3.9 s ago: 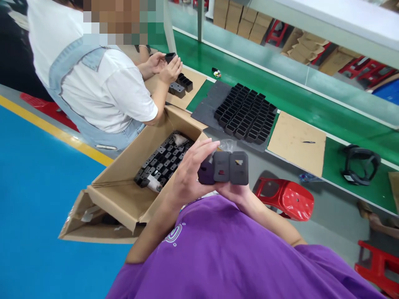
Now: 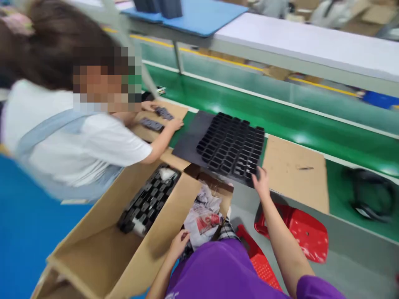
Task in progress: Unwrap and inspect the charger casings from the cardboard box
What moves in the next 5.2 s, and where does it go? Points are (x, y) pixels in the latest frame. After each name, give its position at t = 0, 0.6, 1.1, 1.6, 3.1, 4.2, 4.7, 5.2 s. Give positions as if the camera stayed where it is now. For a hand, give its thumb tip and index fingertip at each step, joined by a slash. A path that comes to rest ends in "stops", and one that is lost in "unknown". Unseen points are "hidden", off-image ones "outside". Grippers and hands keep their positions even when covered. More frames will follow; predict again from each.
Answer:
left hand: (193, 229)/(191, 234) (130, 283)/(134, 284) (159, 232)/(147, 236) (156, 233)/(151, 237) unknown
right hand: (256, 176)/(258, 168) (163, 241)/(164, 233) unknown

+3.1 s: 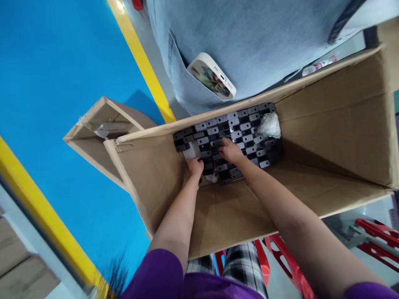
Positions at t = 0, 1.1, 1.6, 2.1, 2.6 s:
right hand: (221, 152)/(219, 153) (235, 164)/(231, 164) (221, 159)/(220, 160) (236, 156)/(232, 156) (277, 230)/(256, 216)

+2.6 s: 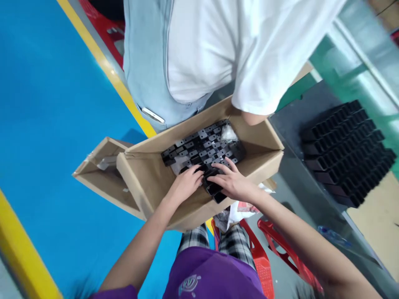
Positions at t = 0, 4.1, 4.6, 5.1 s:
bunch of black charger casings: (213, 183) hidden hidden outside

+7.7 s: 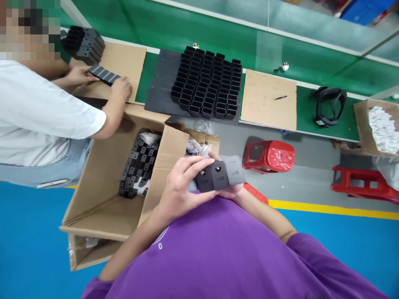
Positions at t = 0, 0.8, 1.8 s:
bunch of black charger casings: (219, 174) (226, 181) (225, 179)
single black charger casing: (193, 184) (196, 183) (180, 190)
left hand: (215, 186)/(213, 164) (223, 198)/(211, 161) (188, 179)/(192, 177)
right hand: (230, 167)/(205, 154) (229, 177)/(201, 157) (225, 166)/(204, 152)

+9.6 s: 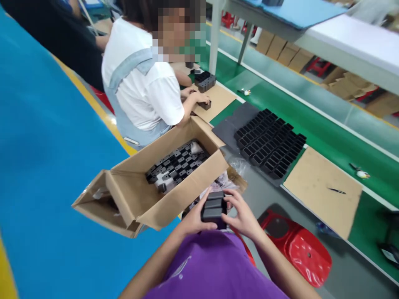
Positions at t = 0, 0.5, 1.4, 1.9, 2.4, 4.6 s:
bunch of black charger casings: (214, 208) (262, 184) (240, 113) (253, 107) (242, 111) hidden
single black charger casing: (202, 214) (194, 218) hidden hidden (185, 224) (177, 245)
left hand: (217, 230)/(210, 188) (202, 201)/(197, 195) unknown
right hand: (222, 215)/(221, 205) (254, 188)/(255, 181) (233, 115)/(237, 112) (249, 104)/(251, 102) (216, 138)/(213, 137) unknown

